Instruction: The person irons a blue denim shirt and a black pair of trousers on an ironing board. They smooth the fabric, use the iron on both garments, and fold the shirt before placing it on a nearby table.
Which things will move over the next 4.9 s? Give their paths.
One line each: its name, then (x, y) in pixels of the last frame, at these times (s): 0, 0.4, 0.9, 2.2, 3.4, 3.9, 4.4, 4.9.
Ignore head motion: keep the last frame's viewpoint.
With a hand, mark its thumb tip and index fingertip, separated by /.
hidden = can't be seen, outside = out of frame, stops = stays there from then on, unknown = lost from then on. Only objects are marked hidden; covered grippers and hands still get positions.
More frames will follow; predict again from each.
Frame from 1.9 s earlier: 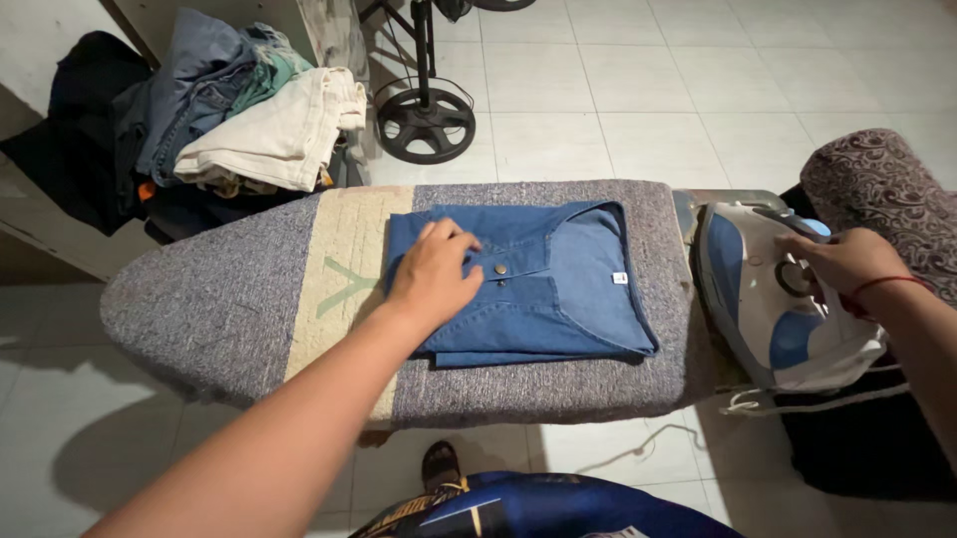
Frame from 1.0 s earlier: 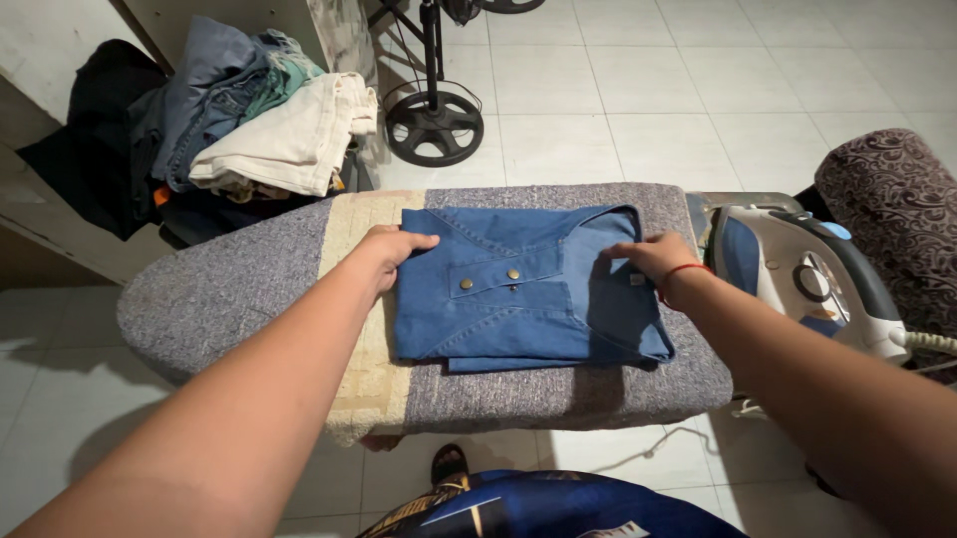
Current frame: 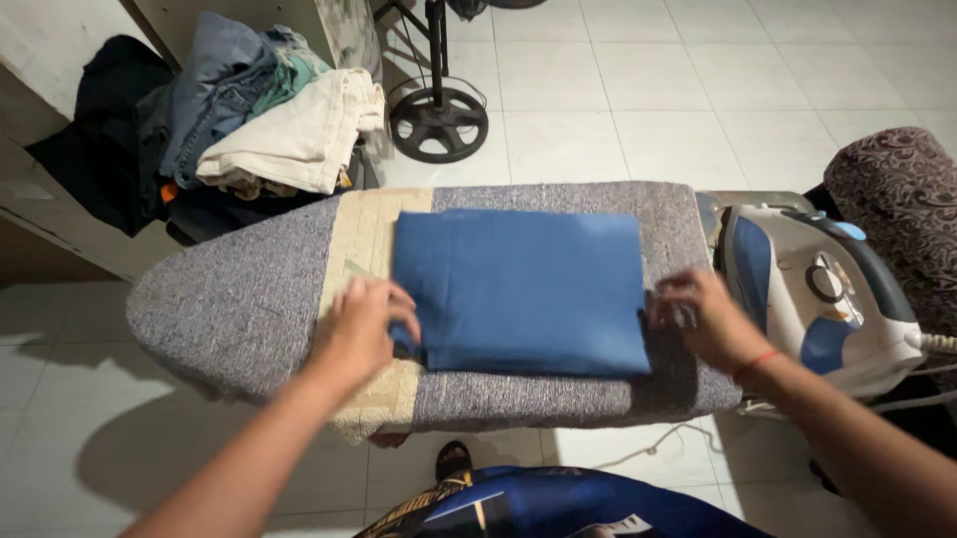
white and blue steam iron: (815, 296) (815, 296) (815, 296) (638, 307) (545, 289) (521, 322) (515, 357) (760, 294)
left hand: (379, 345)/(416, 342) (526, 313)/(523, 263) (508, 325)/(495, 264) (556, 348)/(529, 261) (483, 349)/(444, 261) (464, 361)/(397, 265) (417, 322)/(403, 266) (412, 306)/(384, 262)
right hand: (669, 318)/(640, 313) (526, 314)/(533, 263) (809, 251)/(880, 245) (635, 252)/(659, 302) (528, 213)/(560, 259) (521, 271)/(553, 299) (518, 313)/(552, 321) (753, 238)/(772, 254)

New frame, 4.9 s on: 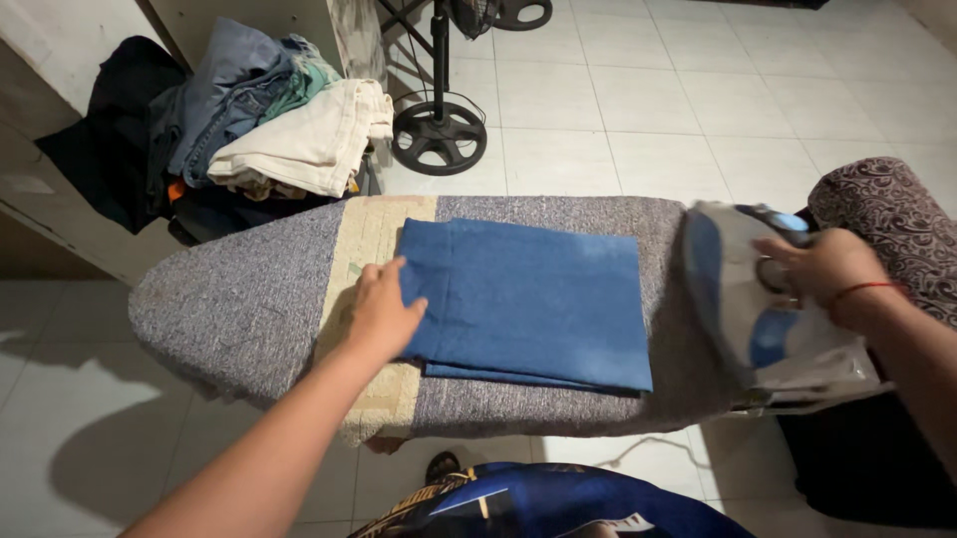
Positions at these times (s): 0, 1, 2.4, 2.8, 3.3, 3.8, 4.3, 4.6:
blue denim shirt: (523, 305) (526, 265) (502, 275) (505, 269) (456, 278) (394, 287) stops
white and blue steam iron: (770, 299) (804, 287) stops
left hand: (426, 305)/(399, 260) (536, 205)/(522, 170) (534, 235)/(518, 258) (511, 247)/(509, 250) (431, 252)/(420, 239) (167, 301)/(110, 274) (430, 284)/(411, 296) (245, 286)/(216, 265)
right hand: (761, 245)/(779, 261) (632, 231)/(564, 269) (537, 287)/(544, 248) (564, 229)/(563, 232) (510, 292)/(506, 272) (488, 332)/(468, 294) (470, 326)/(481, 286) (580, 262)/(610, 238)

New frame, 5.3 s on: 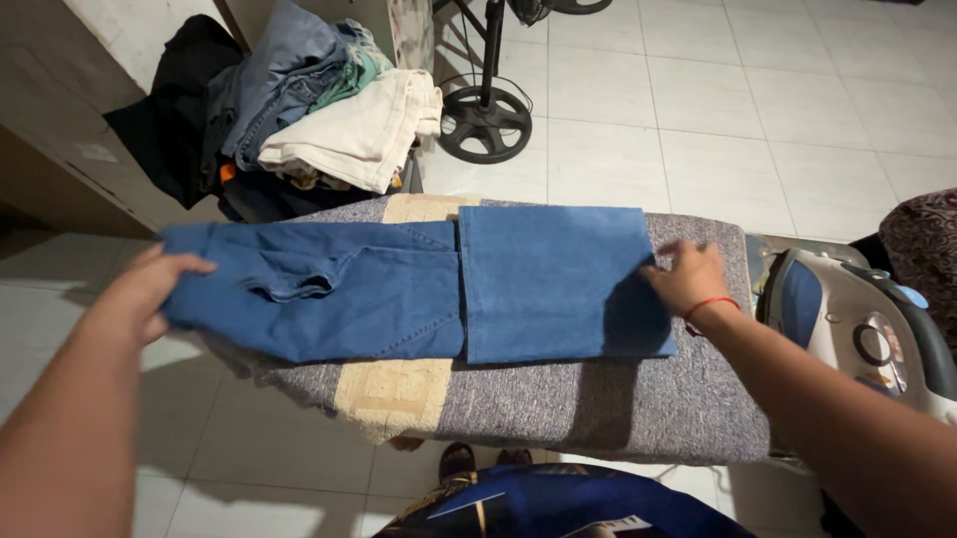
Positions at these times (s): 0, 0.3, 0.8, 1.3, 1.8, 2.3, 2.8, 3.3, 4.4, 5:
blue denim shirt: (434, 287) (491, 280) (537, 281) (543, 282) (537, 281) (540, 270) (569, 344) outside outside hidden
left hand: (216, 262)/(186, 245) (443, 218)/(423, 177) (512, 269)/(491, 218) (460, 248)/(445, 219) (452, 283)/(437, 294) (458, 330)/(467, 319) (558, 304)/(594, 306) outside unknown
right hand: (641, 271)/(661, 251) (598, 208)/(575, 233) (601, 268)/(605, 253) (660, 265)/(648, 272) (656, 280)/(664, 284) (538, 300)/(528, 306) (645, 432)/(633, 380) outside unknown

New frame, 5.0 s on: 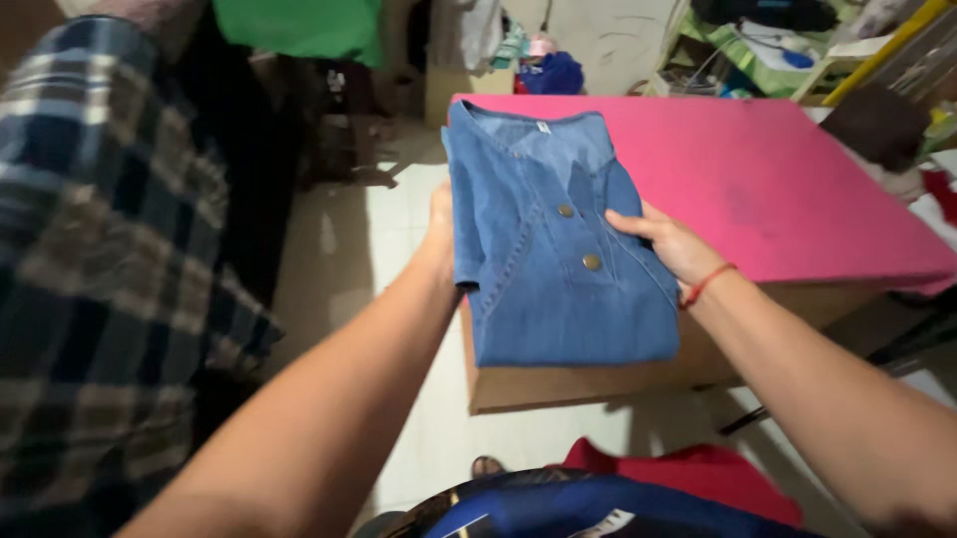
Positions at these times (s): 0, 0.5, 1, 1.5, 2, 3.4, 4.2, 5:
blue denim shirt: (556, 239) (554, 209) (562, 227) (512, 218) (512, 218) hidden hidden hidden
left hand: (473, 156)/(520, 152) (503, 158)/(529, 186) (520, 216)/(511, 216) (414, 208)/(368, 147) (126, 416)/outside unknown
right hand: (608, 214)/(593, 192) (599, 186)/(601, 180) (610, 213)/(611, 199) (464, 208)/(476, 161) (191, 342)/(173, 273) unknown

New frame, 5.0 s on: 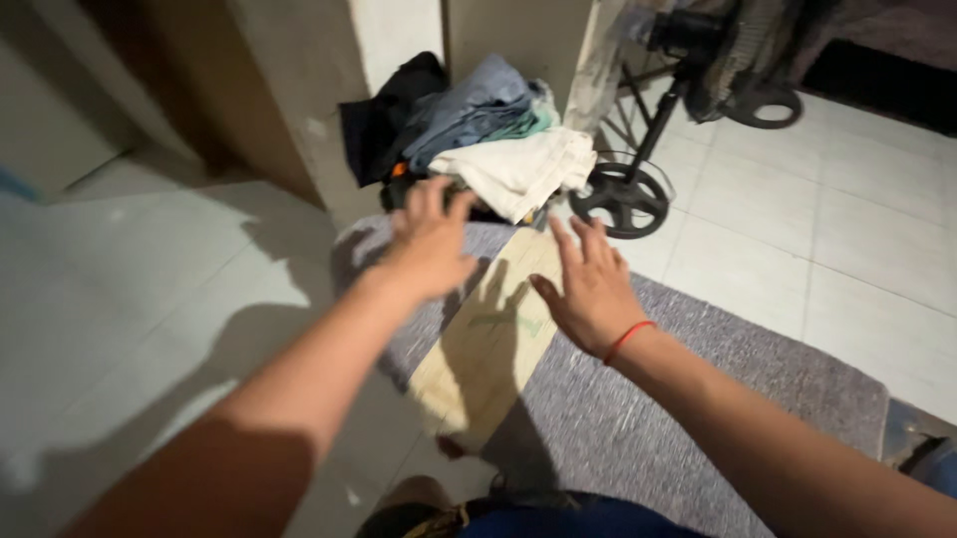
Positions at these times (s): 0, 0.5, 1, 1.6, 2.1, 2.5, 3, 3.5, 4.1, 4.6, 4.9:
black trousers: (383, 120) (396, 88) (367, 106) (405, 31) (523, 175) (695, 224) (627, 331) (648, 329) (768, 328) (791, 363) (650, 318)
left hand: (468, 264)/(466, 197) (396, 123)/(389, 84) (370, 96)/(363, 75) (412, 18)/(409, 1) (615, 239)/(636, 154) (512, 200)/(533, 189) (527, 261)/(542, 223) (697, 272)/(671, 231) (824, 209)/(830, 179) (483, 267)/(473, 223) (279, 173)/(274, 151)
right hand: (532, 281)/(556, 219) (536, 241)/(564, 186) (556, 246)/(590, 200) (560, 244)/(596, 205) (732, 241)/(721, 251) (843, 279)/(819, 255) (803, 354)/(794, 328) (820, 347)/(803, 312) outside/(902, 265) outside outside

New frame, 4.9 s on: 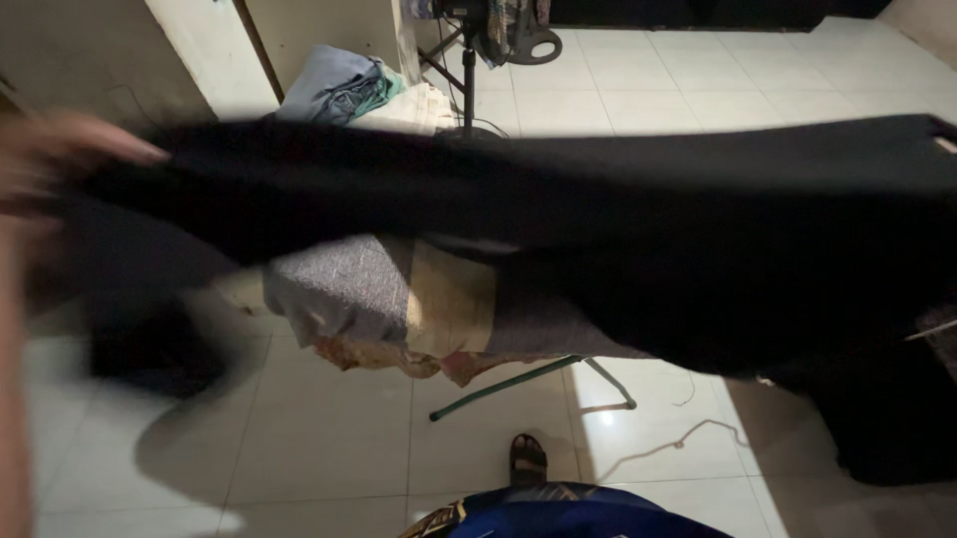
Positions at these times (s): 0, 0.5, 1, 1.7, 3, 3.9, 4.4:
black trousers: (553, 209) (567, 254) (535, 271) (533, 270) (533, 271) (539, 277) (540, 296)
left hand: (224, 217)/(213, 206) (313, 138)/(314, 124) (437, 263)/(416, 277) (364, 303)/(370, 306) (257, 194)/(282, 187) (294, 194)/(232, 203) (532, 212)/(536, 215)
right hand: (928, 145)/(900, 152) (776, 180)/(800, 185) (652, 300)/(669, 272) (630, 289)/(647, 256) (701, 182)/(703, 177) (733, 281)/(743, 293) (706, 218)/(706, 229)

